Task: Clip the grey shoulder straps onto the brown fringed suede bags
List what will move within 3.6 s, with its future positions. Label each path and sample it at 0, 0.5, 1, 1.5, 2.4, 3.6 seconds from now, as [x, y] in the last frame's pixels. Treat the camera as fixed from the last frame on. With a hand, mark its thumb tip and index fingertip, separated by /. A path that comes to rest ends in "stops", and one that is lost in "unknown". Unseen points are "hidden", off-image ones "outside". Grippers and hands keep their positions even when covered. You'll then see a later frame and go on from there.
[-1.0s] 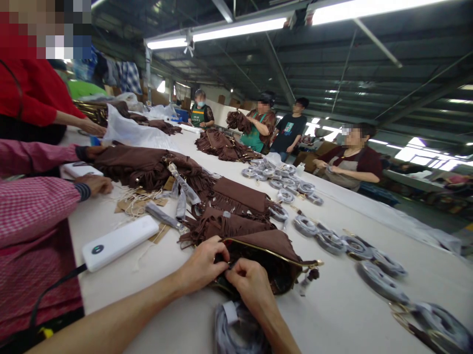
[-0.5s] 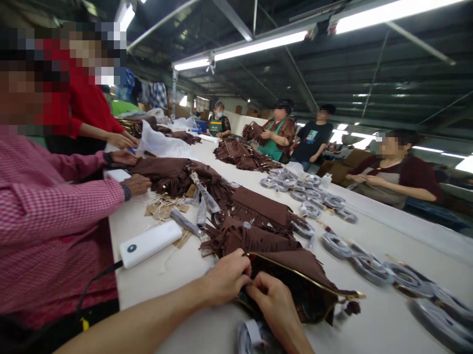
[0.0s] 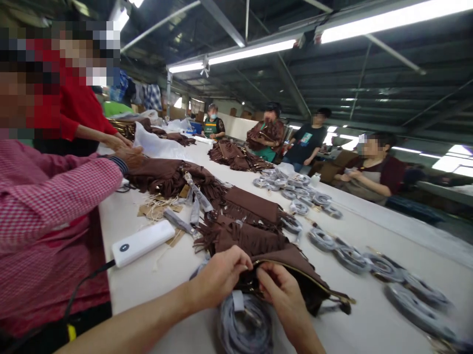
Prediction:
coiled grey shoulder strap: [245, 323] [245, 335] [241, 323] [240, 316] [243, 331] [236, 334]
left hand: [245, 265]/[246, 272] [257, 293]/[253, 290] [254, 283]/[251, 279] [249, 266]/[245, 268] [242, 279]/[248, 273] [235, 286]/[242, 272]
right hand: [257, 269]/[258, 276] [269, 264]/[268, 275] [259, 273]/[254, 274] [263, 268]/[258, 275] [252, 275]/[245, 280] outside/[241, 331]

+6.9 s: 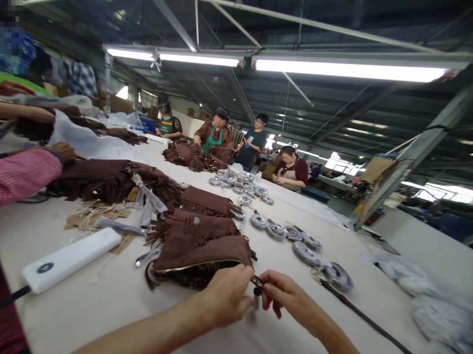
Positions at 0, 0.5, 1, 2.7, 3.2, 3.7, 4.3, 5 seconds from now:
brown fringed suede bag: [203, 256] [203, 260] [203, 252] [211, 189] hidden hidden hidden hidden
brown fringed suede bag: [194, 224] [194, 224] hidden hidden [206, 236] [209, 216] [210, 218] [207, 242]
left hand: [250, 301]/[253, 290] [251, 301]/[256, 293] [190, 276]/[191, 285] [187, 177]/[187, 175] [195, 213]/[188, 213] [215, 192]/[220, 190] [229, 219]/[225, 219] [217, 275]/[218, 279]

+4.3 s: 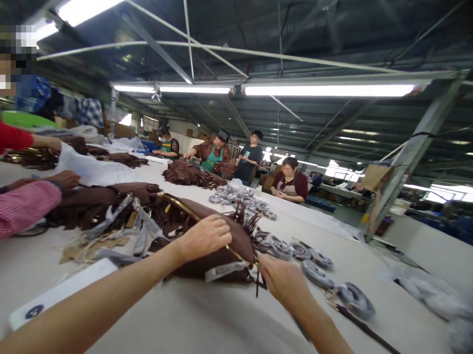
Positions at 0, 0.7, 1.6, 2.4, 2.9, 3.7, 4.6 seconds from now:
brown fringed suede bag: [211, 241] [208, 267] [219, 263] stops
coiled grey shoulder strap: [318, 274] [318, 274] [318, 274] [318, 274] [318, 274] [318, 274] [308, 266]
left hand: [230, 241]/[226, 241] [220, 307]/[222, 311] [229, 333]/[227, 336] [230, 321]/[228, 329] [286, 344]/[292, 338] [287, 311]/[288, 331] outside
right hand: [264, 264]/[262, 269] [258, 302]/[258, 308] outside outside outside [345, 313]/[349, 326] [300, 270]/[306, 276]

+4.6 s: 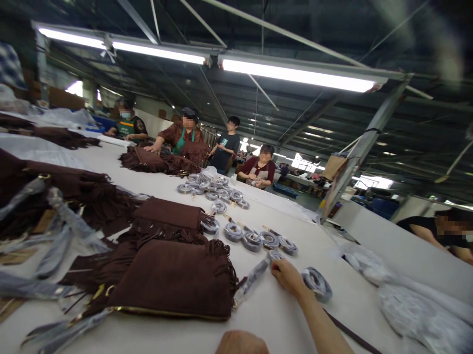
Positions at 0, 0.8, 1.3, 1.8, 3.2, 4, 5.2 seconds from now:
brown fringed suede bag: [176, 280] [176, 280] [176, 280] [176, 280] [181, 278] [184, 275] [167, 276]
coiled grey shoulder strap: [276, 259] [137, 351] outside outside outside outside outside
left hand: outside [145, 281]/[158, 289] [146, 306]/[167, 268] [155, 333]/[181, 322] [169, 258]/[162, 271] [171, 273]/[182, 260] [203, 286]/[213, 285]
right hand: [268, 264]/[274, 270] outside [152, 306]/[166, 319] [168, 315]/[167, 323] [184, 309]/[183, 323] [201, 293]/[196, 303] [212, 284]/[213, 293]

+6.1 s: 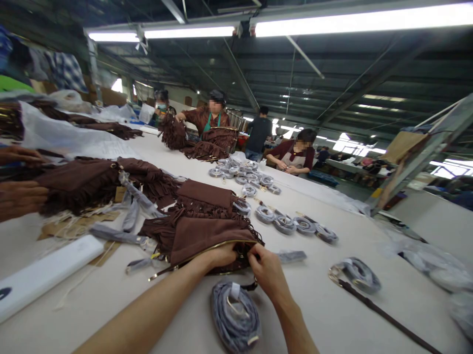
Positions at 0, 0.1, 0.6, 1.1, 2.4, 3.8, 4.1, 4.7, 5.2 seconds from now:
left hand: [235, 253]/[247, 241] [237, 253]/[248, 242] [238, 248]/[248, 242] [239, 245]/[250, 248] [242, 243]/[252, 241] [234, 240]/[239, 242] [234, 240]/[239, 244] [237, 242]/[242, 247] [239, 253]/[246, 254]
right hand: [253, 255]/[250, 261] [255, 257]/[251, 263] [254, 261]/[250, 265] [250, 254]/[245, 258] [260, 257]/[253, 258] [246, 277]/[243, 284] [247, 274]/[240, 284] [252, 263]/[252, 277] [253, 266]/[250, 276]

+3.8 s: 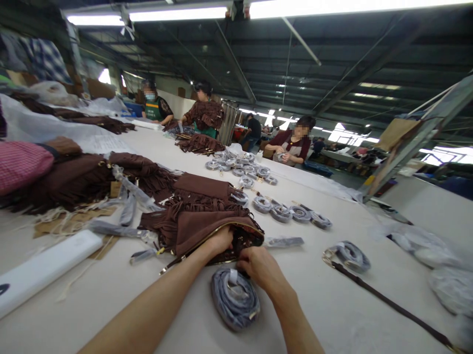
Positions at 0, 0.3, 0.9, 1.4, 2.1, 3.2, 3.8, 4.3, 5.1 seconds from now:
coiled grey shoulder strap: [235, 297] [235, 297] [235, 297] [235, 297] [237, 289] [235, 283] stops
left hand: [232, 230]/[237, 232] [232, 229]/[237, 233] [234, 232]/[240, 236] [237, 242]/[244, 243] [258, 255]/[261, 256] [257, 237]/[253, 236] [252, 239]/[251, 242] [250, 240]/[251, 242] [246, 255]/[248, 236]
right hand: [244, 263]/[241, 270] [244, 261]/[239, 270] [249, 250]/[249, 263] [250, 253]/[248, 263] [264, 223]/[258, 231] [260, 234]/[259, 235] [257, 238]/[259, 242] [256, 239]/[259, 243] [253, 244]/[256, 248]

